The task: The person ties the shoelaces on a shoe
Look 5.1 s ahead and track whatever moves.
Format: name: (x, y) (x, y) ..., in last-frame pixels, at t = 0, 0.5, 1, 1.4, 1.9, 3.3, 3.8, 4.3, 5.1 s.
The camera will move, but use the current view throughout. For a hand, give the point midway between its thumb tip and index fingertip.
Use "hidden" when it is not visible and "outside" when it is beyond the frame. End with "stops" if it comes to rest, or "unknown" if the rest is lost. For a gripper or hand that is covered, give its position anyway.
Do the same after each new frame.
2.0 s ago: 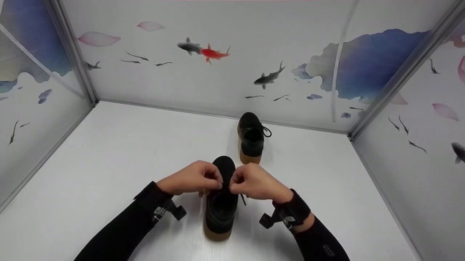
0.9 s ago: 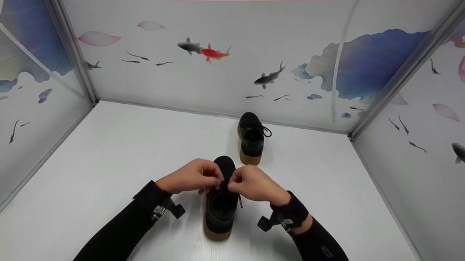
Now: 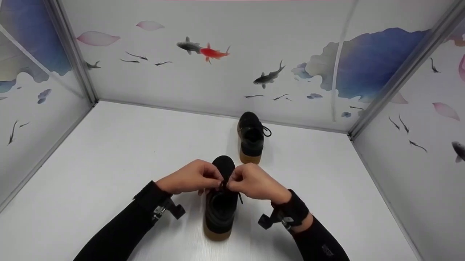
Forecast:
right hand: (234, 187) (238, 184) (236, 184) (236, 184) (235, 184) (231, 196) (231, 190) (237, 183) (243, 180)

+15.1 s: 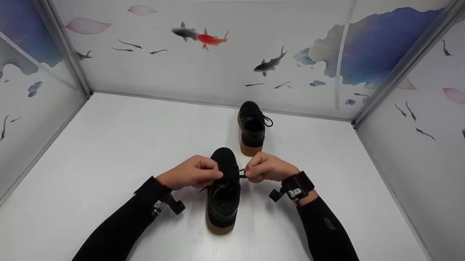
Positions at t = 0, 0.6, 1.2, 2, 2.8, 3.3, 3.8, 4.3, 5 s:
right hand: (258, 175) (263, 176) (247, 174) (251, 166) (261, 177) (265, 178) (265, 178) (255, 179) (243, 180)

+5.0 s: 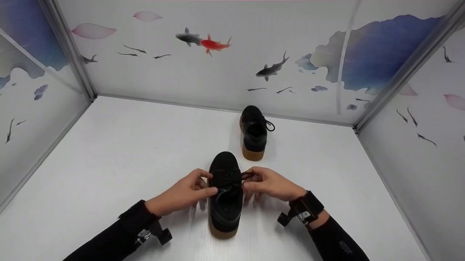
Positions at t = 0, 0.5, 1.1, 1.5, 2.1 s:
black sneaker with tan sole: (225, 195) (225, 195) (224, 172) (220, 147) (221, 131)
left hand: (218, 184) (220, 190) (220, 170) (216, 145) (217, 129)
right hand: (245, 184) (240, 188) (238, 168) (234, 146) (233, 132)

